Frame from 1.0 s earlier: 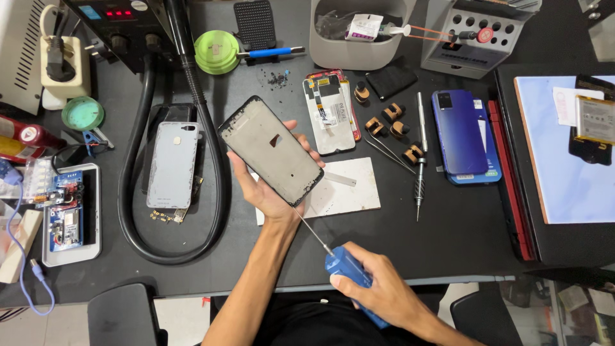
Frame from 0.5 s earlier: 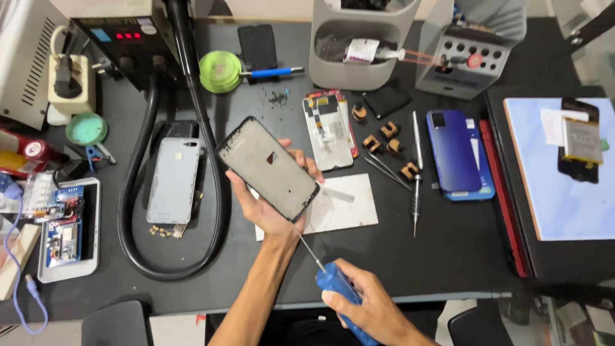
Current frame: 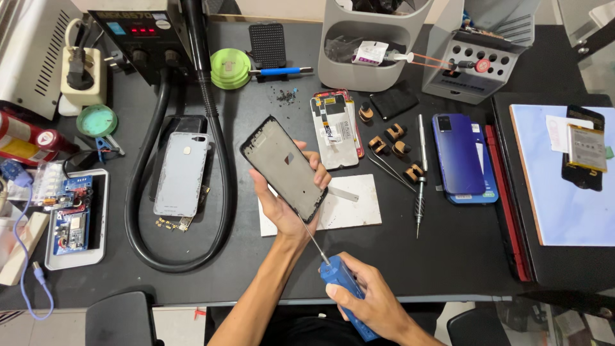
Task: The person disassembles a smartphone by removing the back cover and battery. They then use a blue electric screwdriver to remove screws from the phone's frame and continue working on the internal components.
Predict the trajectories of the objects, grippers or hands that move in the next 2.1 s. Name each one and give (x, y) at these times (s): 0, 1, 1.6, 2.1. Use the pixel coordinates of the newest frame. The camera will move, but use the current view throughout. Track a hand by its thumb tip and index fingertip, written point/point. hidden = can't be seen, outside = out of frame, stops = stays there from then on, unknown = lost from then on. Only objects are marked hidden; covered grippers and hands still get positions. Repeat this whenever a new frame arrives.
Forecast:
gray smartphone frame with black edges: (283, 169) (309, 174) (350, 185) (359, 211)
blue electric screwdriver: (345, 290) (354, 273) (377, 258) (373, 263)
left hand: (247, 172)/(301, 147) (281, 168)/(315, 136) (322, 164)/(357, 169) (298, 186)/(306, 175)
right hand: (327, 288)/(324, 278) (344, 274)/(331, 250) (377, 252)/(356, 228) (370, 258)/(347, 234)

